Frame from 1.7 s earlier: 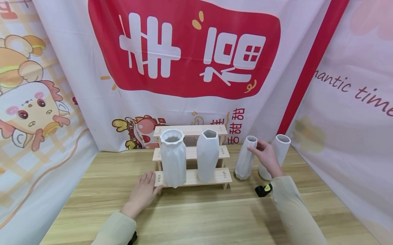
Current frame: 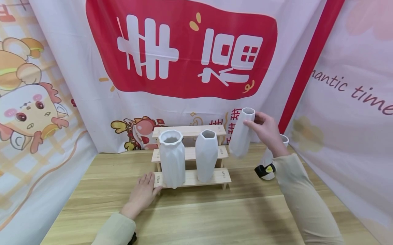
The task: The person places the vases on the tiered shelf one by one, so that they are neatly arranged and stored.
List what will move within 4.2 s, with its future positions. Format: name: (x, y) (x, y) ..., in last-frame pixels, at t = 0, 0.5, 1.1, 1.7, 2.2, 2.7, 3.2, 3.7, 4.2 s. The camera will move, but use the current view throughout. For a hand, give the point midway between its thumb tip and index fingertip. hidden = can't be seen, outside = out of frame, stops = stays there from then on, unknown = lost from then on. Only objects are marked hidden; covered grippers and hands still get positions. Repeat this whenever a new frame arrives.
slim white faceted vase: (242, 133) (235, 128) (223, 124) (217, 121) (212, 119) (205, 114) (194, 115) (186, 118) (179, 121)
right hand: (242, 116) (235, 111) (222, 108) (215, 105) (210, 103) (203, 98) (192, 97) (182, 100) (174, 104)

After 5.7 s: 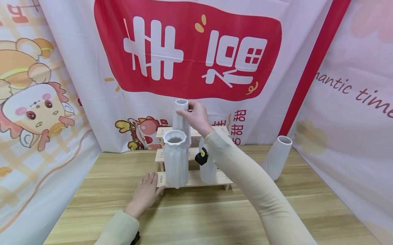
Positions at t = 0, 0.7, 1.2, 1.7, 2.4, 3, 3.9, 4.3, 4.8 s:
right hand: (176, 108) (178, 113) (178, 115) (179, 115) (180, 113) (191, 102) (216, 99) (228, 100) (244, 102)

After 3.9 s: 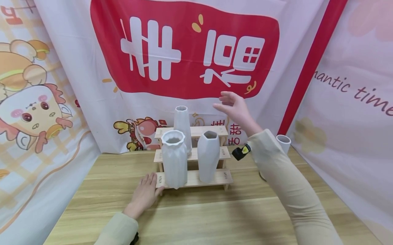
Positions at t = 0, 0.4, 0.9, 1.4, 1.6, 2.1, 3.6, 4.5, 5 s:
smooth white tapered vase: (280, 148) (280, 148) (280, 148) (280, 148) (280, 148) (280, 148) (280, 148) (275, 159) (274, 158)
right hand: (214, 99) (226, 100) (242, 102) (257, 108) (262, 111) (273, 118) (283, 137) (279, 142) (279, 142)

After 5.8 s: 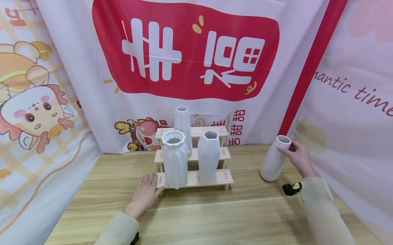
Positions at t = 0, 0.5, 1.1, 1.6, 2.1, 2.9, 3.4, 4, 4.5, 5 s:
smooth white tapered vase: (274, 158) (275, 156) (271, 148) (263, 140) (253, 134) (235, 130) (227, 129) (220, 129) (218, 129) (216, 128)
right hand: (278, 143) (279, 140) (274, 132) (266, 123) (254, 117) (234, 112) (225, 111) (218, 113) (215, 114) (213, 113)

